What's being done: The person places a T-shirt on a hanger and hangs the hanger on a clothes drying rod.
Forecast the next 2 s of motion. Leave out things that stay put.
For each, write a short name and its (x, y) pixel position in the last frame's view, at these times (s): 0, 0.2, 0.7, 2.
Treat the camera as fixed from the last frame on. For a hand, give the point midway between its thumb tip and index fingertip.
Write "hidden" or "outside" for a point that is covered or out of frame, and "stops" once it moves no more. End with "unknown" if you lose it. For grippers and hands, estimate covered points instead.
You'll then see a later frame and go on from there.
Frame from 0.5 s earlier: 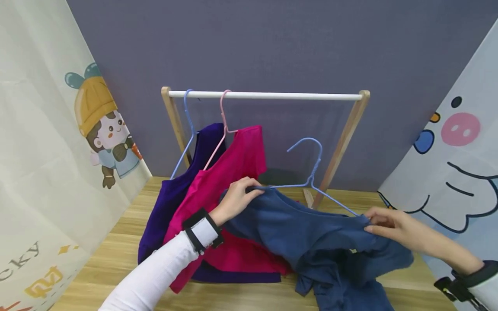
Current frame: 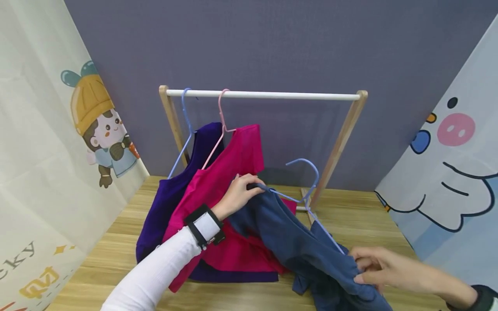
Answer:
light blue hanger: (307, 202) (296, 206) (302, 179) hidden
right hand: (362, 277) (355, 285) (353, 259) unknown

